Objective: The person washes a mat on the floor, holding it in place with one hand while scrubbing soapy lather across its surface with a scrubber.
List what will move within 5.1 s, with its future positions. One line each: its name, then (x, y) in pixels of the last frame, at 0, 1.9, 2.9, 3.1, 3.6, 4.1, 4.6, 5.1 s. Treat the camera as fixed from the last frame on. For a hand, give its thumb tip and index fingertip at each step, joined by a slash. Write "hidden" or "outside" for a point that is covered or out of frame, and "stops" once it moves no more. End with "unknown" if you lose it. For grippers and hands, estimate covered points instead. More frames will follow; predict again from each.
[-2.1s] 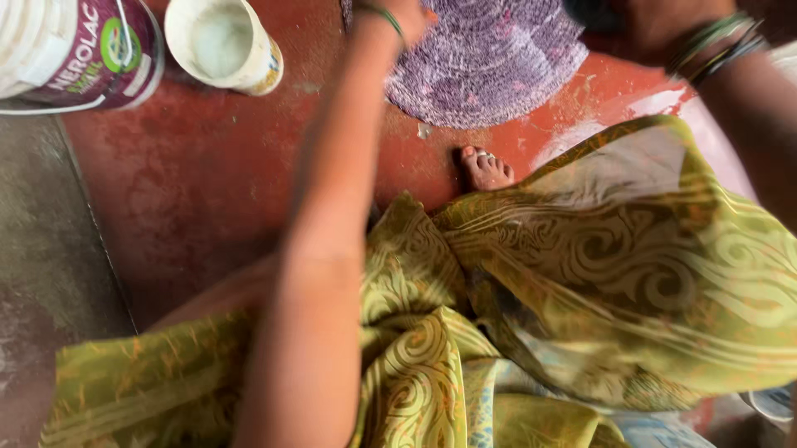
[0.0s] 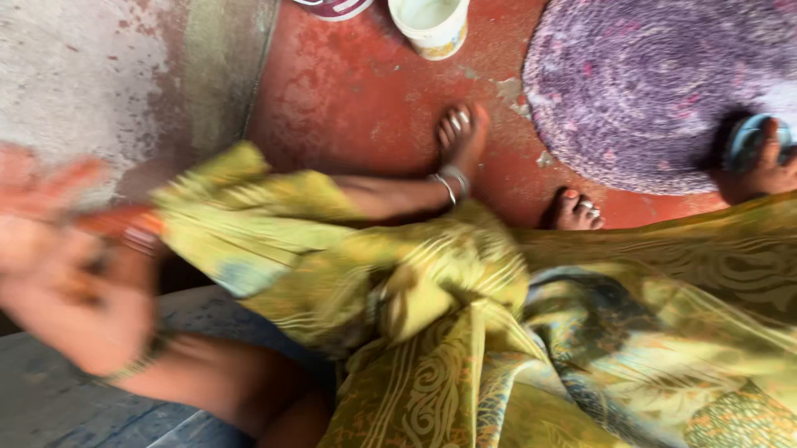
blue scrub brush: (757, 144) (675, 159) (783, 106) (625, 183) (630, 191) (648, 163) (703, 139) outside
round purple braided mat: (666, 75) (649, 106) (624, 103) (623, 104) (627, 93) (628, 94) (633, 99) (639, 94)
left hand: (167, 225)/(138, 217) (648, 115)/(669, 76) (624, 153)/(625, 114) (615, 157)/(620, 118) (616, 151)/(621, 110) (624, 148)/(622, 108) (623, 149)/(626, 111) (608, 130)/(605, 91)
right hand: (707, 169)/(772, 123) (653, 185)/(689, 149) (753, 135)/(795, 94) (641, 198)/(654, 175) (646, 221)/(658, 184) (685, 182)/(717, 167) (666, 181)/(699, 149) (763, 145)/outside

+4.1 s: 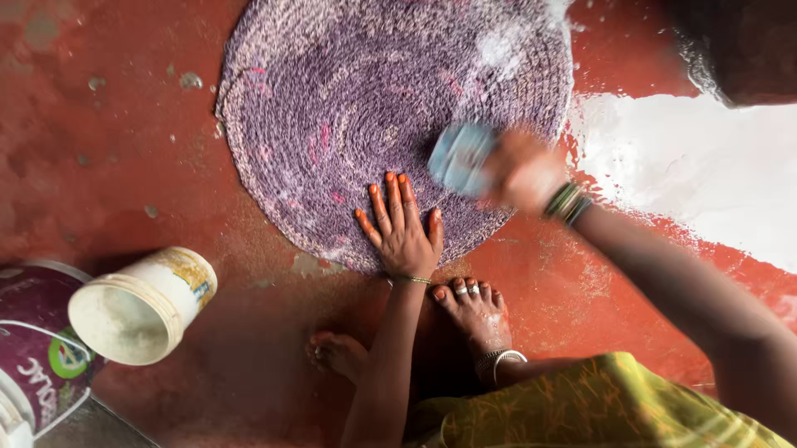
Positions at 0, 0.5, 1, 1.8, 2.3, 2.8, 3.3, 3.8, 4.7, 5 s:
blue scrub brush: (466, 159) (483, 109) (531, 52) (425, 192) (410, 207) (439, 209) (484, 184) (508, 120) (509, 179) (490, 182)
round purple braided mat: (390, 127) (395, 129) (390, 124) (400, 123) (395, 119) (396, 131) (392, 124) (398, 131) (391, 143) (386, 151)
left hand: (434, 208)/(398, 177) (435, 209)/(402, 176) (408, 204)/(369, 176) (407, 207)/(371, 174) (398, 212)/(370, 180) (398, 217)/(367, 185) (398, 215)/(368, 184) (398, 221)/(365, 190) (341, 154)/(299, 116) (352, 163)/(313, 133)
right hand: (508, 151)/(518, 113) (493, 170)/(489, 122) (532, 109)/(515, 45) (444, 223)/(426, 175) (425, 233)/(411, 192) (463, 232)/(452, 196) (496, 215)/(483, 174) (488, 163)/(497, 109) (500, 210)/(507, 157) (477, 216)/(482, 160)

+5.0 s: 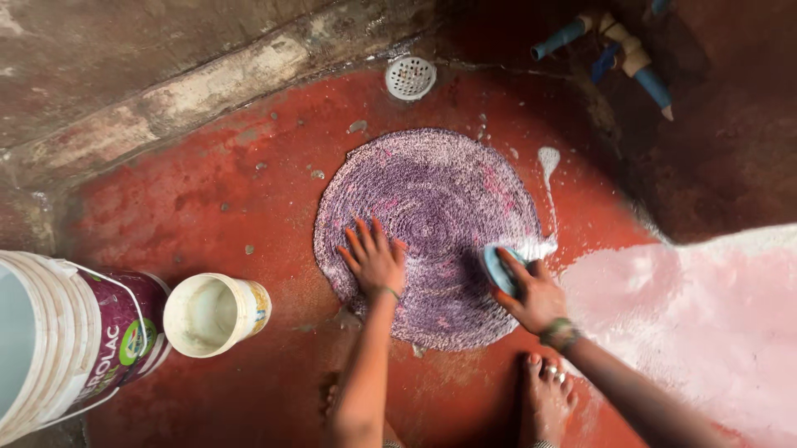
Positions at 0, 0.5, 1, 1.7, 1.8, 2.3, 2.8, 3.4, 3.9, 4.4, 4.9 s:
blue scrub brush: (503, 269) (524, 203) (505, 191) (483, 216) (453, 285) (483, 261) (494, 259) (491, 283) (469, 256) (508, 205) (450, 265)
round purple braided mat: (428, 236) (432, 236) (427, 235) (428, 235) (429, 230) (429, 229) (433, 235) (431, 228) (432, 232) (432, 228) (437, 223)
left hand: (402, 242)/(379, 219) (446, 299)/(419, 265) (444, 296)/(417, 263) (442, 298)/(415, 265) (441, 303)/(415, 267) (442, 294)/(416, 262) (443, 300)/(417, 268) (440, 298)/(415, 266) (442, 298)/(413, 266) (443, 298)/(414, 265) (470, 283)/(452, 245)
right hand: (492, 297)/(498, 251) (505, 237)/(509, 196) (494, 230)/(495, 186) (491, 245)/(502, 210) (470, 304)/(462, 267) (499, 283)/(488, 249) (504, 293)/(495, 249) (513, 312)/(491, 276) (477, 280)/(470, 240) (497, 224)/(515, 189) (468, 278)/(476, 244)

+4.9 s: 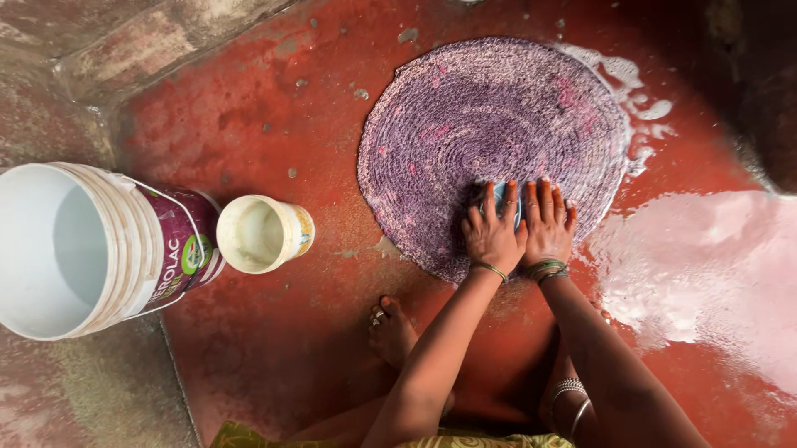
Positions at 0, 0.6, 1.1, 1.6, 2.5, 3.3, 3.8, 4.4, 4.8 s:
blue scrub brush: (501, 203) (481, 216) (502, 231) (463, 224) (401, 212) (483, 188) (476, 191) (482, 171) (450, 137)
left hand: (520, 223)/(505, 182) (481, 222)/(478, 190) (489, 235)/(490, 206) (467, 213)/(458, 207) (435, 221)/(405, 186) (488, 216)/(496, 178) (480, 206)/(481, 177) (494, 189)/(494, 154) (465, 143)/(454, 135)

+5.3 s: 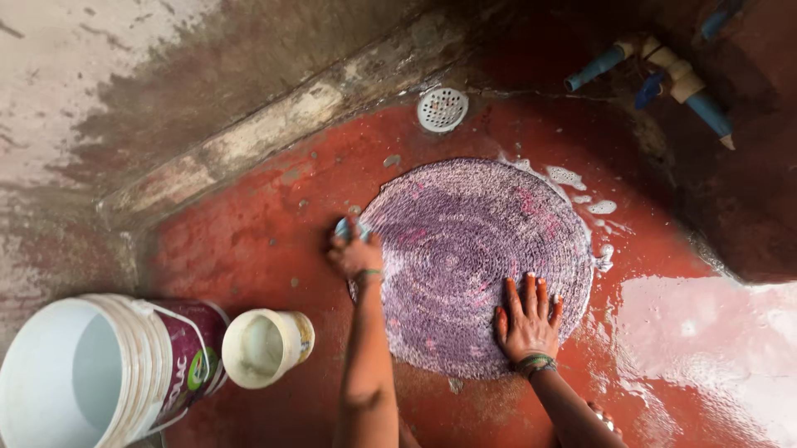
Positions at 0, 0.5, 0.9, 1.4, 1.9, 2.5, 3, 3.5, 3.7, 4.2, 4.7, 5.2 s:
blue scrub brush: (351, 233) (365, 215) (466, 209) (492, 203) (477, 182) (460, 169) (474, 187) (528, 247) (501, 258) (508, 251) (526, 247) (528, 284)
round purple braided mat: (471, 265) (468, 264) (464, 267) (463, 269) (462, 267) (460, 265) (460, 263) (459, 259) (461, 261) (462, 258) (458, 256) (456, 254)
left hand: (384, 228)/(366, 211) (398, 221)/(377, 200) (481, 237)/(476, 206) (499, 225)/(495, 196) (488, 194)/(473, 177) (471, 176)/(457, 169) (505, 208)/(480, 185) (543, 269)/(541, 237) (469, 273)/(456, 253) (443, 316)/(421, 287) (443, 316)/(422, 287) (434, 311)/(423, 286)
right hand: (499, 309)/(511, 275) (498, 308)/(509, 275) (498, 309)/(509, 277) (496, 310)/(506, 278) (498, 308)/(508, 275) (496, 308)/(506, 276) (496, 310)/(507, 279) (496, 311)/(508, 281) (502, 303)/(510, 281) (470, 276)/(512, 239) (500, 282)/(541, 243) (534, 323)/(527, 287)

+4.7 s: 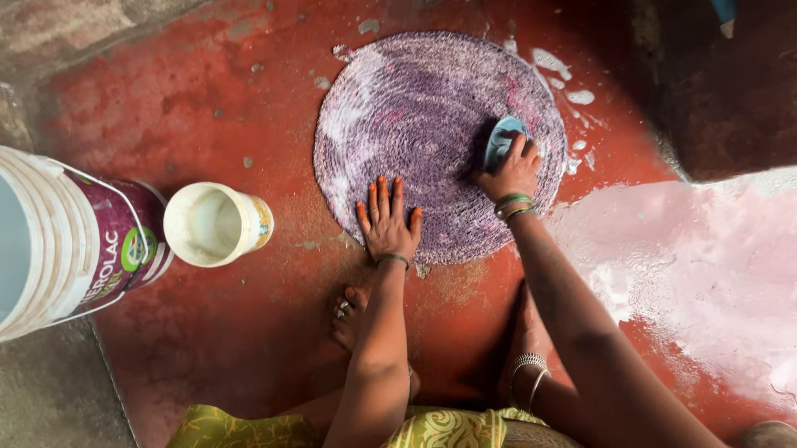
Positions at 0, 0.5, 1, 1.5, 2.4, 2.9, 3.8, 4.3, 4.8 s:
blue scrub brush: (504, 144) (500, 183) (471, 180) (506, 176) (467, 178) (477, 162) (552, 173) (517, 181) (492, 184)
left hand: (415, 209)/(395, 179) (406, 205)/(397, 178) (406, 208)/(396, 180) (399, 170)/(369, 144) (428, 213)/(404, 180) stops
right hand: (474, 179)/(520, 141) (502, 220)/(499, 186) (469, 210)/(468, 168) (495, 202)/(506, 152) (464, 203)/(471, 161) (475, 190)/(479, 144) (542, 211)/(546, 170) (514, 219)/(517, 184) (496, 214)/(495, 172)

